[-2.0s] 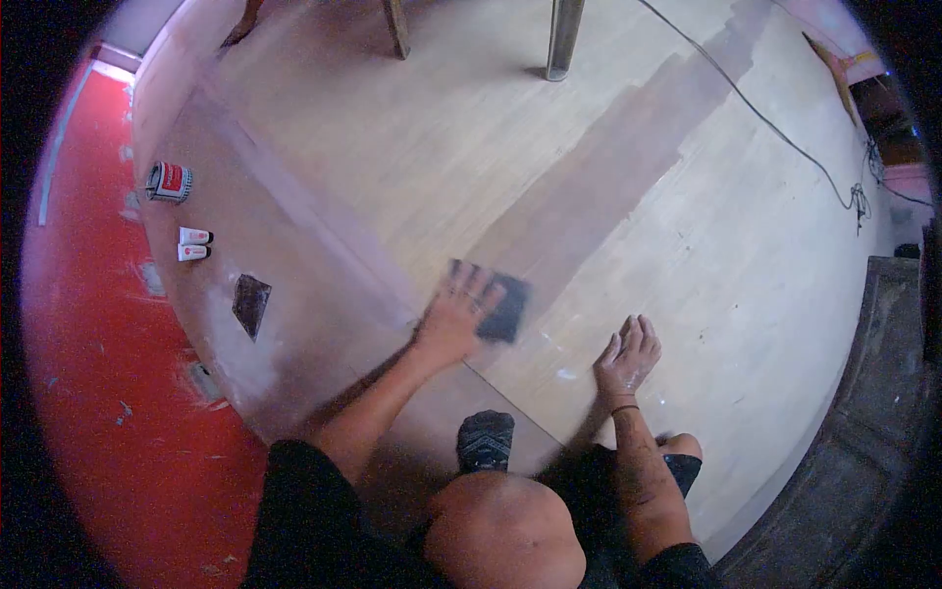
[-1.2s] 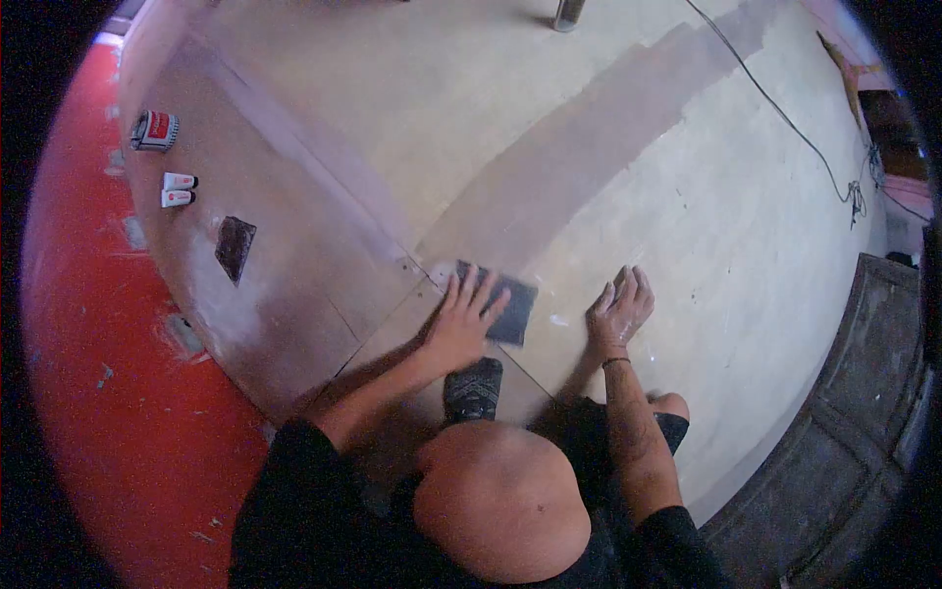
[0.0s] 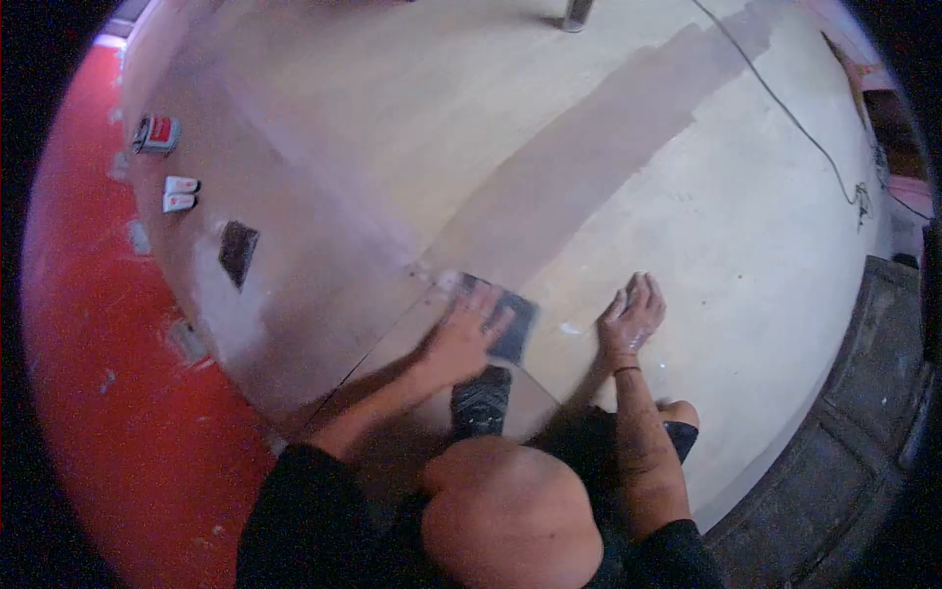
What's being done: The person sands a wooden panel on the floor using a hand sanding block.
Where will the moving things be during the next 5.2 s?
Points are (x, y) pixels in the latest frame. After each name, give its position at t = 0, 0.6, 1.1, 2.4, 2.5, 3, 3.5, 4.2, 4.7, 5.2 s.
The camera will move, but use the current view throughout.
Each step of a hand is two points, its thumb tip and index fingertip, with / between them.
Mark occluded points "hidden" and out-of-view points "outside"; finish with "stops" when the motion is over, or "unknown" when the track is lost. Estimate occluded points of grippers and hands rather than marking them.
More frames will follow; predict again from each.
dark gray sandpaper sanding pad: (495, 318) (486, 310) (500, 323) (446, 227) (495, 276) (473, 222) (521, 277) (482, 209) (536, 305) (531, 252)
left hand: (477, 333)/(501, 298) (471, 332)/(493, 302) (486, 313)/(495, 280) (476, 287)/(492, 254) (478, 293)/(494, 260) (482, 270)/(497, 227) (503, 305)/(520, 256) (498, 272)/(510, 223) (513, 301)/(540, 269) (528, 257)/(523, 266)

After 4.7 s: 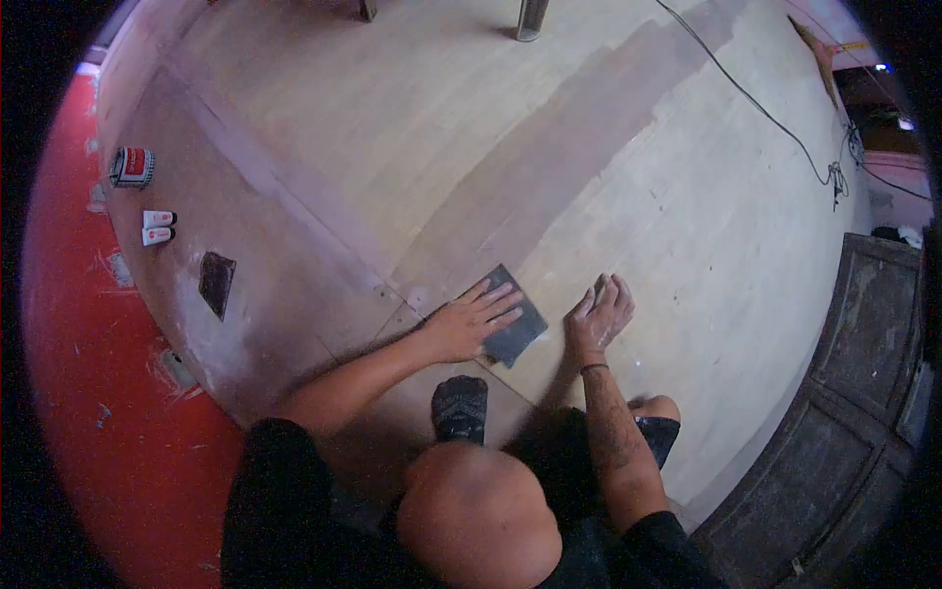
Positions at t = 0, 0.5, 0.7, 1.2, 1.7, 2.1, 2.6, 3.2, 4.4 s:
dark gray sandpaper sanding pad: (505, 315) (493, 265) (520, 296) (515, 248) (476, 276) (570, 184) (548, 346) (501, 318) (524, 216)
left hand: (482, 313)/(506, 280) (490, 270)/(486, 279) (499, 269)/(508, 273) (303, 289)/(296, 279) (302, 293)/(294, 279) (299, 291)/(290, 277) (544, 328)/(534, 279) (514, 331)/(508, 308) (521, 252)/(531, 209)
right hand: (593, 291)/(606, 276) (592, 284)/(607, 270) (565, 291)/(559, 264) (505, 270)/(486, 237) (482, 294)/(459, 271) (580, 225)/(564, 177) (564, 347)/(563, 314) (536, 378)/(529, 332) (628, 210)/(638, 201)

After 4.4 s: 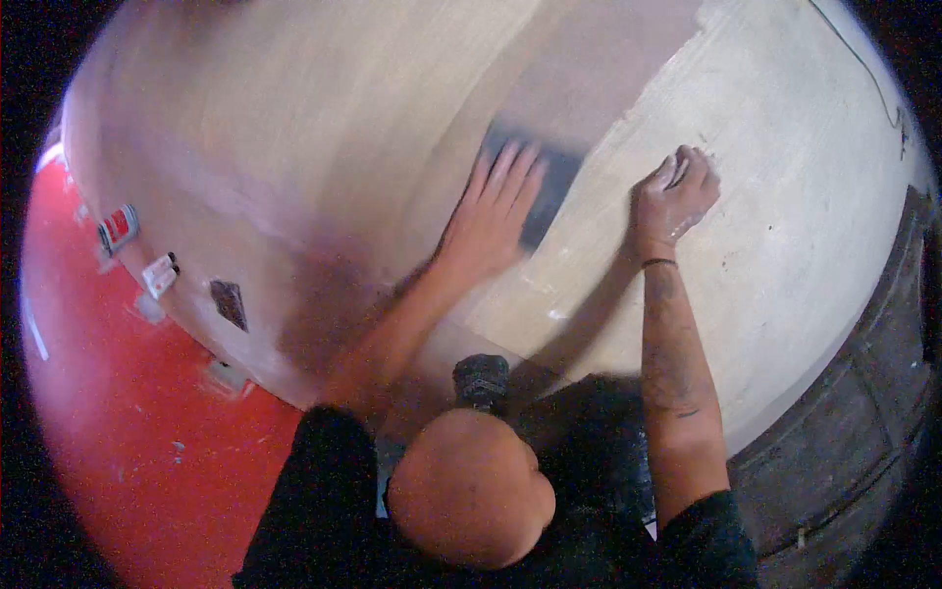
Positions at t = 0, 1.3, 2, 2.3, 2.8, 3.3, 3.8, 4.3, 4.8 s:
dark gray sandpaper sanding pad: (525, 184) (596, 59) (472, 150) (463, 258) (447, 236) (482, 262) (487, 216) (413, 220) (496, 287)
left hand: (526, 230)/(533, 174) (589, 112)/(599, 43) (511, 210)/(484, 147) (468, 293)/(468, 245) (454, 274)/(442, 220) (464, 287)/(480, 237) (475, 247)/(478, 203) (447, 274)/(443, 223) (471, 303)/(479, 257)
right hand: (670, 162)/(684, 150) (671, 159)/(681, 151) (607, 231)/(631, 205) (606, 230)/(627, 203) (609, 232)/(627, 205) (609, 231)/(629, 206) (606, 232)/(625, 207) (607, 231)/(628, 205) (626, 228)/(637, 204)

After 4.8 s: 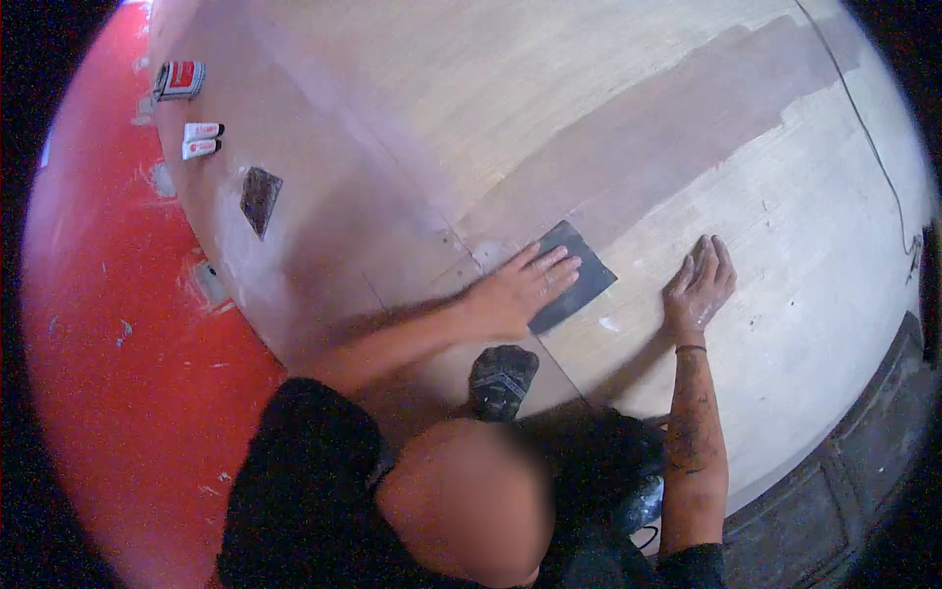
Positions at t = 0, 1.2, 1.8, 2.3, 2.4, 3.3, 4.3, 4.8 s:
dark gray sandpaper sanding pad: (562, 275) (575, 278) (570, 275) (594, 243) (581, 253) (605, 112) (642, 161) (731, 99)
left hand: (530, 285)/(558, 240) (550, 305)/(591, 273) (559, 278)/(594, 237) (566, 252)/(601, 203) (563, 265)/(603, 221) (590, 154)/(615, 107) (627, 202)/(663, 165) (719, 148)/(749, 106)
right hand: (691, 256)/(706, 237) (692, 255)/(705, 234) (693, 258)/(706, 238) (693, 259)/(708, 236) (692, 260)/(706, 237) (692, 259)/(706, 237) (744, 201)/(767, 188) (744, 201)/(767, 187)

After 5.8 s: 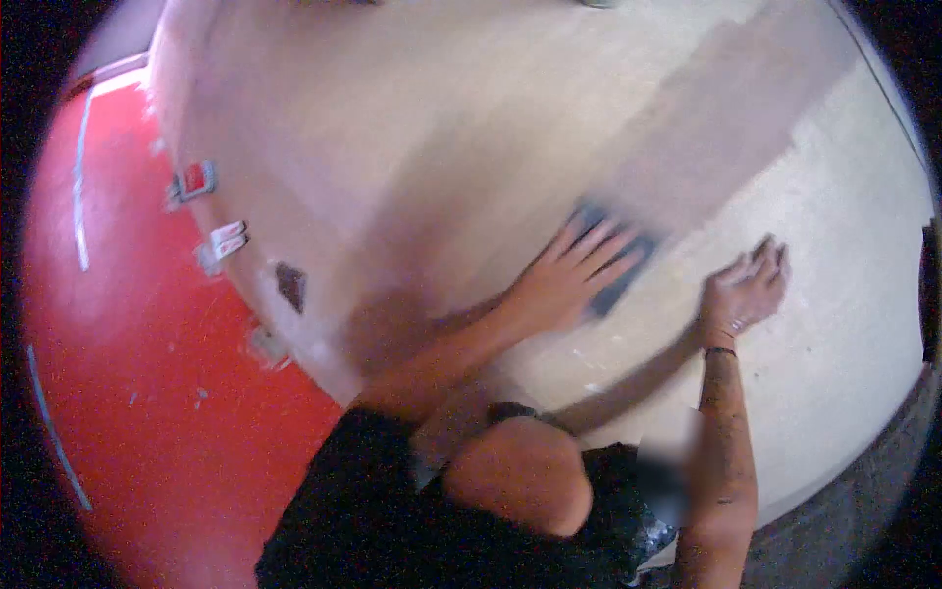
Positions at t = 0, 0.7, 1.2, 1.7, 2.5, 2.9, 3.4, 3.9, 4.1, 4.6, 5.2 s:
dark gray sandpaper sanding pad: (606, 255) (544, 344) (679, 223) (695, 236) (698, 197) (553, 350) (643, 341) (628, 272) (603, 284) (685, 227) (531, 288)
left hand: (593, 309)/(632, 259) (546, 377)/(583, 340) (667, 282)/(696, 228) (677, 256)/(707, 213) (694, 252)/(718, 196) (535, 367)/(538, 332) (463, 203)/(460, 180) (425, 153)/(387, 130) stops
right hand: (748, 255)/(772, 237) (713, 308)/(740, 282) (694, 331)/(721, 309) (697, 330)/(723, 311) (694, 328)/(722, 307) (674, 343)/(694, 314) (616, 364)/(629, 327) (582, 309)/(579, 264) (586, 319)/(571, 282) (630, 248)/(654, 204) (544, 310)/(525, 272)

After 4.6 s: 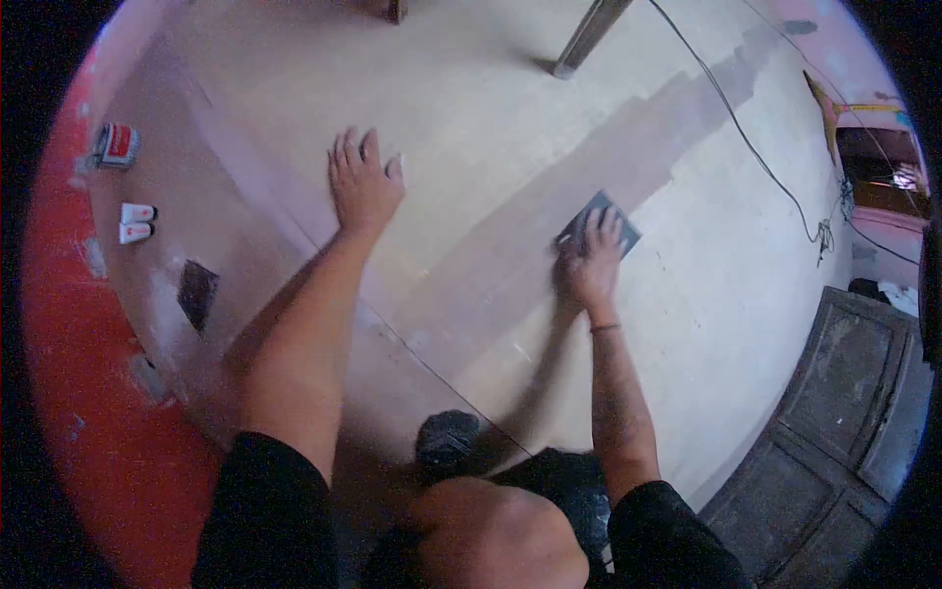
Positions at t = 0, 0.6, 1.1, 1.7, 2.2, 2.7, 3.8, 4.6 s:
dark gray sandpaper sanding pad: (599, 233) (477, 287) (565, 220) (555, 197) (496, 240) (409, 321) (568, 246) (542, 262)
right hand: (554, 254)/(575, 218) (488, 308)/(473, 272) (529, 259)/(533, 216) (508, 238)/(523, 195) (482, 269)/(479, 233) (425, 329)/(406, 293) (540, 284)/(535, 252) (506, 314)/(493, 280)

